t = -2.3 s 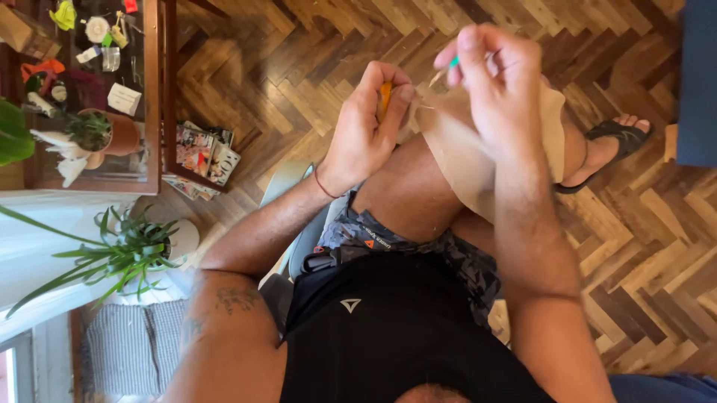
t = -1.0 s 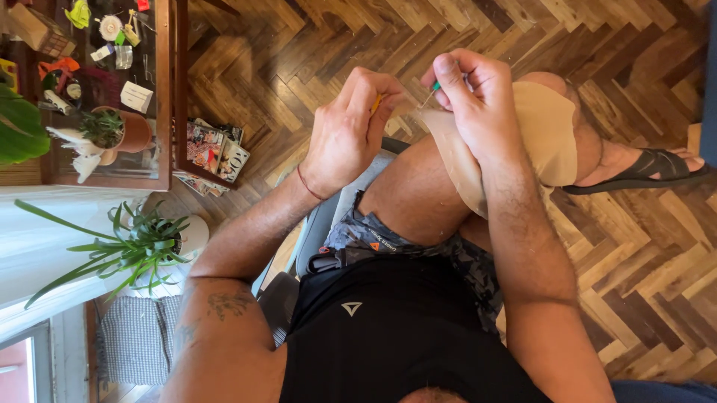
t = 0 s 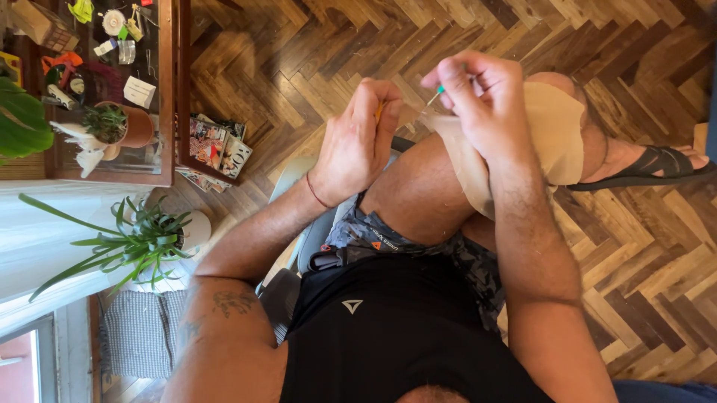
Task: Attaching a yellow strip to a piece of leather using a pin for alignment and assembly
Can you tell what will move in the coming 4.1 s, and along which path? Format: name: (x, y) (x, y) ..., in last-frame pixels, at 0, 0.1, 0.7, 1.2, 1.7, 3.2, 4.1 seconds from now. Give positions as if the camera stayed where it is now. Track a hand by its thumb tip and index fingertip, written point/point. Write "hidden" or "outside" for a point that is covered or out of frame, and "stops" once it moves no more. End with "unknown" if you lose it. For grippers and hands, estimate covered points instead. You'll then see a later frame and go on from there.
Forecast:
green-handled seam ripper: (439, 92) (448, 86) (440, 103) (442, 92) (446, 94) (431, 99) (516, 44)
long beige piece with yellow stripe: (524, 140) (526, 140) (531, 138) (530, 137) (531, 136) (534, 142) (491, 150)
beige panel with yellow stripe: (380, 111) (385, 115) (393, 116) (395, 119) (387, 114) (354, 122) (263, 126)
left hand: (395, 106)/(392, 101) (412, 114)/(408, 89) (414, 117)/(406, 114) (413, 117)/(414, 106) (407, 111)/(404, 111) (367, 90)/(369, 97) (394, 96)/(389, 75)
right hand: (438, 66)/(429, 86) (455, 56)/(435, 81) (437, 75)/(433, 103) (421, 87)/(429, 110) (447, 63)/(438, 94) (435, 93)/(435, 115) (560, 16)/(505, 45)

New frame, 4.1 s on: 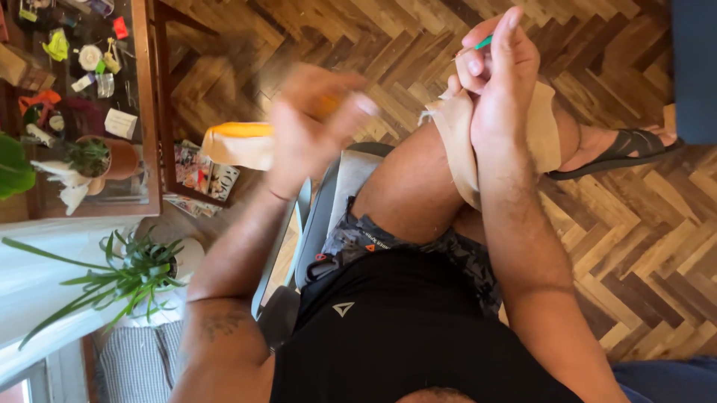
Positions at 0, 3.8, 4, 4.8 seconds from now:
long beige piece with yellow stripe: (470, 146) outside outside outside
beige panel with yellow stripe: (247, 143) outside outside outside
left hand: (372, 103)/(365, 83) outside outside outside
right hand: (519, 15)/(472, 45) outside outside outside

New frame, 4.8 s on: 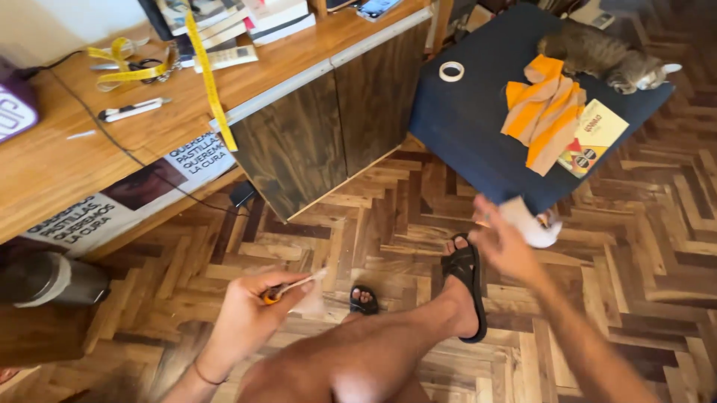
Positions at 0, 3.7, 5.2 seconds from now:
long beige piece with yellow stripe: (529, 222) (472, 126) (472, 126)
beige panel with yellow stripe: (300, 296) (353, 218) outside
left hand: (309, 290)/(312, 280) (351, 215)/(352, 210) outside
right hand: (474, 234)/(483, 195) (469, 147)/(473, 123) outside

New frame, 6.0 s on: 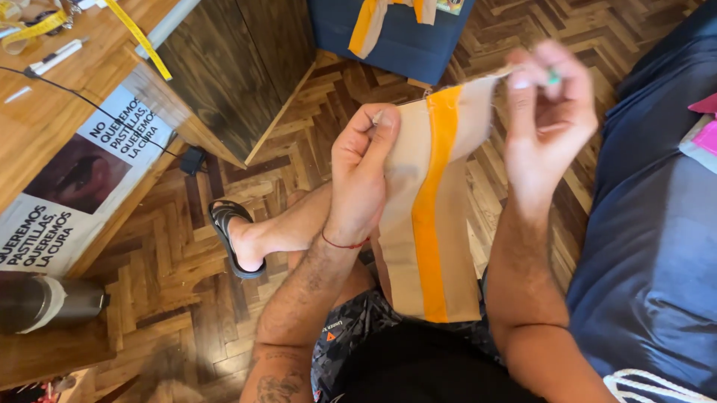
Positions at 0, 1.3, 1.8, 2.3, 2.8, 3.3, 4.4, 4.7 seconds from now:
green-handled seam ripper: (552, 77) (410, 101) (416, 148) (414, 162) (416, 144) (414, 148) (460, 103) (472, 91)
beige panel with yellow stripe: (431, 201) (403, 201) (405, 210) (401, 207) (397, 204) (400, 205) outside (352, 139)
left hand: (389, 116)/(399, 122) (386, 155)/(374, 145) (376, 163)/(367, 158) (368, 165)/(355, 161) (372, 165)/(353, 164) (372, 167)/(354, 166) outside (438, 179)/(444, 168)
right hand: (517, 74)/(542, 48) (420, 96)/(400, 86) (413, 156)/(420, 145) (408, 165)/(417, 156) (426, 143)/(418, 144) (422, 148)/(415, 149) outside (493, 85)/(469, 93)

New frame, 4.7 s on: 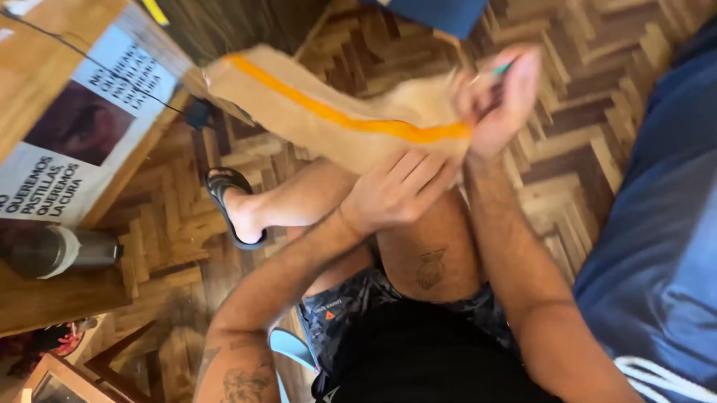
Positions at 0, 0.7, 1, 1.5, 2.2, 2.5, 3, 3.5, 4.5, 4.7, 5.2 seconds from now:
green-handled seam ripper: (501, 69) (470, 140) (454, 122) (482, 85) (514, 116) (527, 130) (450, 170) (454, 169) (455, 169) (457, 170) (451, 177)
beige panel with yellow stripe: (353, 121) (391, 152) (400, 138) (398, 105) (413, 154) (398, 154) (404, 144) (409, 141) (406, 143) (400, 141) (390, 145)
left hand: (448, 176)/(456, 164) (394, 212)/(406, 204) (380, 128)/(381, 122) (345, 84)/(367, 90) (410, 214)/(411, 193) (405, 226)/(408, 182) (428, 194)/(431, 157) (442, 206)/(434, 159) (440, 208)/(433, 158) (444, 206)/(423, 140) (416, 177)/(420, 149)
right hand: (527, 63)/(497, 71) (488, 132)/(470, 136) (448, 165)/(447, 125) (465, 92)/(476, 93) (491, 109)/(480, 107) (543, 125)/(520, 123) (460, 162)/(449, 163) (463, 163)/(451, 170) (462, 164)/(452, 168) (456, 174)/(461, 168) (451, 179)/(456, 174)

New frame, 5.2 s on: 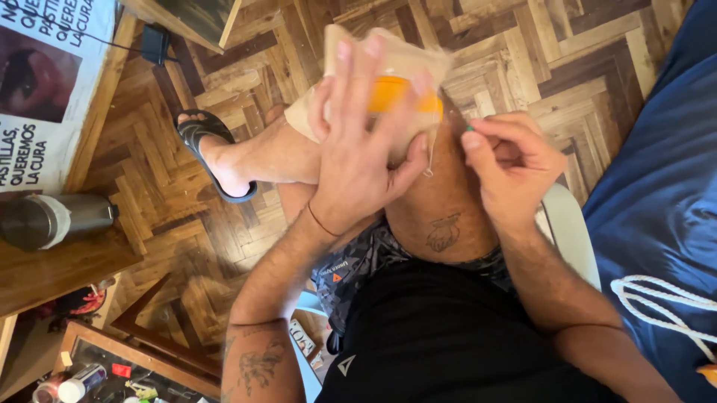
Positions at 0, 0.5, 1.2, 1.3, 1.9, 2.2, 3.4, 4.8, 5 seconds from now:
green-handled seam ripper: (469, 129) (462, 152) (470, 135) (481, 139) (483, 77) (499, 67) (475, 95) (465, 99) (460, 98)
left hand: (424, 135)/(429, 98) (440, 148)/(428, 97) (448, 163)/(419, 88) (450, 166)/(419, 88) (452, 166)/(420, 84) (455, 166)/(422, 84) (455, 181)/(425, 84) (434, 144)/(435, 96) (433, 144)/(434, 94)
right hand: (469, 131)/(475, 124) (456, 144)/(464, 150) (456, 126)/(463, 130) (460, 124)/(468, 130) (490, 77)/(484, 48) (482, 79)/(481, 64) (426, 109)/(436, 105) (480, 90)/(466, 90) (474, 80)/(462, 89)

